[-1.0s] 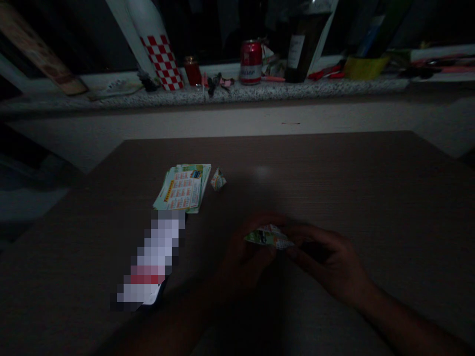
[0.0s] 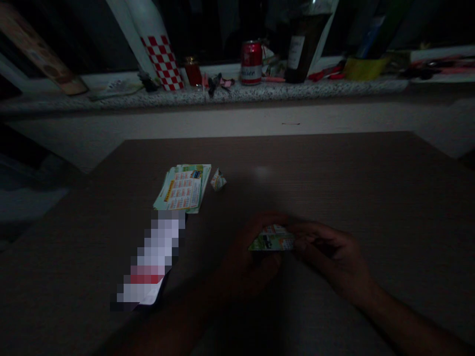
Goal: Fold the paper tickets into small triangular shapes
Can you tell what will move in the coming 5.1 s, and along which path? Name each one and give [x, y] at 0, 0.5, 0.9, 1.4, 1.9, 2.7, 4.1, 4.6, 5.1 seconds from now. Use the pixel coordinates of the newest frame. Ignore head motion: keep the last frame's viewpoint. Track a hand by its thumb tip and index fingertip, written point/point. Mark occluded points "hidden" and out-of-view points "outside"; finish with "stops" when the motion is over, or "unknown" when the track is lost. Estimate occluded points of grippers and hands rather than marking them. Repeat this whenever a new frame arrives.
folded printed paper ticket: [272, 239] [282, 248] [284, 247] [283, 251] [281, 263] [288, 271] [290, 241] [288, 242] [285, 234]
left hand: [280, 259]/[288, 224] [285, 264]/[291, 232] [281, 261]/[289, 230] [275, 261]/[285, 238] [274, 258]/[279, 250] [284, 276]/[295, 254] [269, 258]/[291, 239] [275, 253]/[284, 250] [274, 242]/[278, 242]
right hand: [294, 242]/[289, 233] [291, 249]/[286, 230] [289, 250]/[285, 229] [287, 251]/[284, 239] [288, 258]/[285, 250] [292, 263]/[284, 241] [301, 255]/[296, 255] [295, 256]/[294, 258] [295, 242]/[297, 239]

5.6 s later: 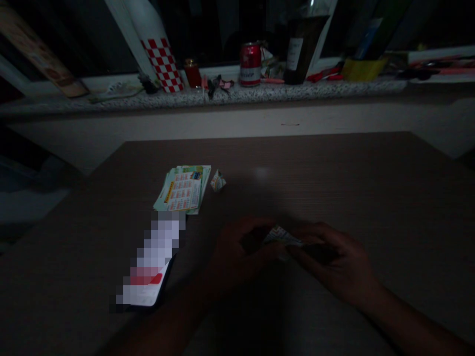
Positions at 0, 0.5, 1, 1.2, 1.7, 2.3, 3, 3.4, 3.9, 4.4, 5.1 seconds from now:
folded printed paper ticket: [282, 239] [287, 249] [288, 249] [287, 250] [287, 250] [283, 244] [291, 249] [288, 249] [283, 246] [284, 238] [286, 242]
left hand: [280, 248]/[276, 229] [279, 242]/[273, 239] [280, 242]/[280, 241] [278, 240]/[281, 243] [278, 243]/[282, 245] [273, 236]/[271, 226] [281, 251]/[278, 247] [280, 246]/[277, 246] [279, 242]/[274, 243] [278, 240]/[277, 236] [277, 239]/[272, 243]
right hand: [293, 248]/[291, 239] [295, 248]/[296, 231] [295, 241]/[297, 228] [294, 241]/[296, 227] [294, 241]/[290, 246] [294, 238]/[292, 229] [295, 234]/[292, 243] [293, 244]/[291, 246] [290, 246]/[287, 242] [288, 243]/[284, 234] [292, 242]/[289, 241]

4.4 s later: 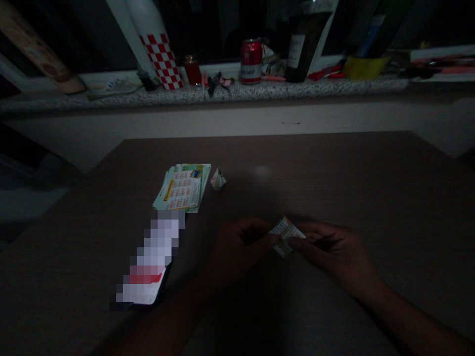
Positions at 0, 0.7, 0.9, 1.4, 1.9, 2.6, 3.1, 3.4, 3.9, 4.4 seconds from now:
folded printed paper ticket: [285, 237] [287, 241] [285, 244] [290, 258] [291, 262] [289, 270] [286, 261] [283, 253] [281, 242] [284, 241]
left hand: [279, 239]/[278, 235] [278, 238]/[273, 241] [278, 242]/[276, 245] [283, 252]/[280, 254] [282, 254]/[276, 256] [286, 255]/[285, 258] [282, 246]/[281, 248] [277, 240]/[277, 242] [274, 234]/[273, 235] [275, 235]/[273, 235]
right hand: [289, 242]/[285, 232] [293, 241]/[290, 239] [292, 247]/[289, 237] [291, 246]/[292, 249] [291, 247]/[290, 247] [292, 251]/[288, 255] [292, 246]/[290, 248] [291, 244]/[289, 248] [292, 239]/[296, 251] [296, 234]/[297, 243]

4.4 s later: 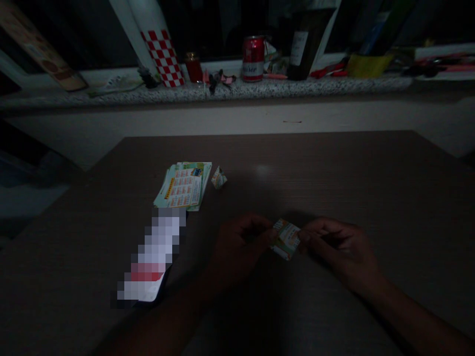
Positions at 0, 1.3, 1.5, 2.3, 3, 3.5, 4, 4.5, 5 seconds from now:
folded printed paper ticket: [285, 239] [284, 230] [284, 230] [282, 230] [284, 231] [285, 233] [281, 231] [281, 239] [282, 244]
left hand: [277, 233]/[274, 233] [279, 236]/[272, 231] [280, 237]/[276, 223] [282, 241]/[273, 238] [284, 243]/[273, 242] [286, 246]/[282, 238] [283, 241]/[280, 234] [284, 242]/[283, 239] [279, 241]/[277, 239]
right hand: [298, 232]/[299, 241] [294, 233]/[294, 236] [295, 236]/[293, 237] [295, 237]/[292, 235] [294, 236]/[295, 239] [291, 244]/[294, 246] [290, 243]/[292, 244] [294, 242]/[294, 245] [291, 242]/[289, 241]

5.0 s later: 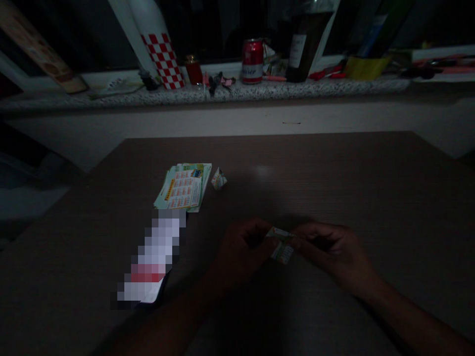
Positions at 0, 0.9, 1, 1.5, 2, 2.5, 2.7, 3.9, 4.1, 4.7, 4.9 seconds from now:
folded printed paper ticket: [281, 245] [280, 239] [281, 238] [277, 232] [282, 235] [282, 239] [282, 238] [284, 239] [288, 241] [294, 244] [293, 235]
left hand: [279, 242]/[277, 240] [277, 238]/[272, 238] [277, 237]/[271, 239] [274, 231]/[264, 233] [280, 239]/[271, 240] [281, 238]/[281, 238] [278, 237]/[277, 238] [288, 253]/[288, 250] [280, 241]/[280, 229] [282, 251]/[284, 238] [281, 244]/[281, 236]
right hand: [290, 243]/[288, 242] [290, 243]/[288, 246] [290, 242]/[288, 244] [289, 241]/[286, 239] [291, 240]/[290, 241] [291, 242]/[293, 247] [288, 246]/[292, 251] [291, 233]/[291, 235] [292, 230]/[286, 228] [297, 229]/[294, 229] [302, 227]/[296, 230]

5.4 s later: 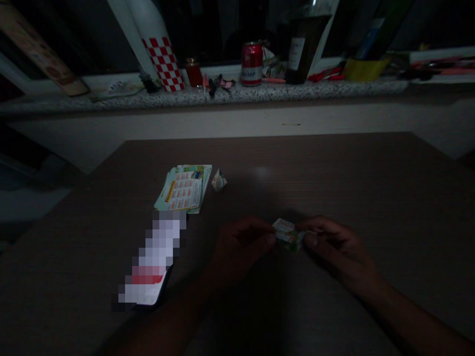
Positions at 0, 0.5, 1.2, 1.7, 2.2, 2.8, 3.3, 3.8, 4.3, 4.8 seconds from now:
folded printed paper ticket: [288, 234] [290, 236] [288, 240] [292, 244] [288, 254] [291, 248] [287, 248] [289, 248] [292, 245] [297, 245]
left hand: [278, 240]/[275, 237] [275, 234]/[277, 234] [275, 239]/[273, 244] [277, 240]/[271, 243] [283, 240]/[286, 245] [280, 237]/[284, 243] [277, 235]/[278, 241] [278, 234]/[279, 244] stops
right hand: [303, 237]/[297, 232] [305, 232]/[303, 240] [299, 241]/[301, 246] [298, 237]/[306, 248] [294, 245]/[301, 248] [290, 247]/[292, 256] [298, 240]/[295, 253] [290, 250]/[290, 259] [286, 250]/[282, 253] [285, 251]/[283, 255]

